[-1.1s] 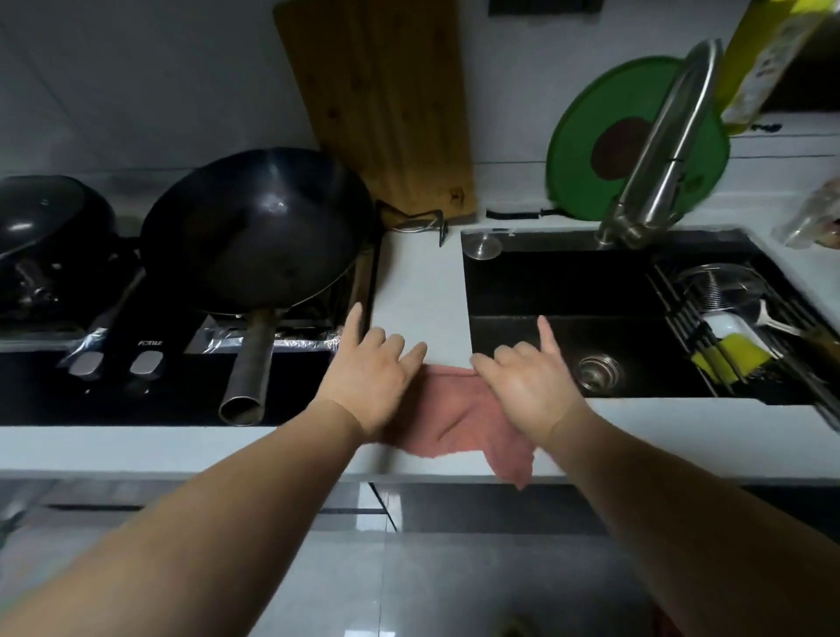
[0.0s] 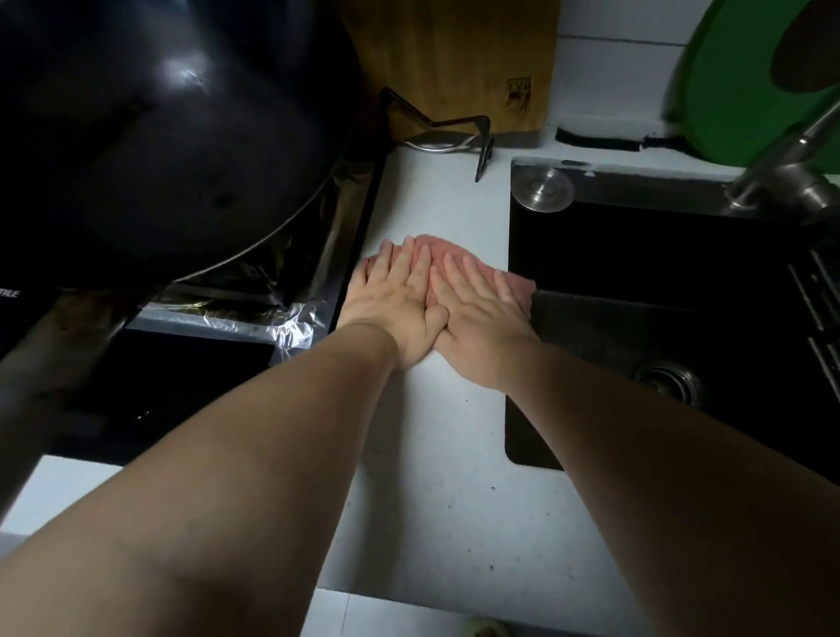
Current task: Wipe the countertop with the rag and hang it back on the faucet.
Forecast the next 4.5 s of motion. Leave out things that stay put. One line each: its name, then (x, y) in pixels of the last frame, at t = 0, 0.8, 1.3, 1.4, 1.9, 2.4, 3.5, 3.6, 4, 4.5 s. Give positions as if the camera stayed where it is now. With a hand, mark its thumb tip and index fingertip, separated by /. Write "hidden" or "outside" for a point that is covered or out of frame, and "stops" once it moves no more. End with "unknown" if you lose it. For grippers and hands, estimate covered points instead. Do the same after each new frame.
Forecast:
pink rag: (444, 273) (438, 546) (447, 369) (451, 347) (478, 461) hidden outside outside outside outside
left hand: (438, 298)/(424, 244) (440, 635)/(424, 503) (451, 416)/(439, 336) (451, 388)/(441, 315) (456, 485)/(469, 430) unknown
right hand: (437, 316)/(436, 258) outside/(433, 552) (424, 447)/(450, 362) (426, 414)/(452, 337) (532, 471)/(491, 424) unknown

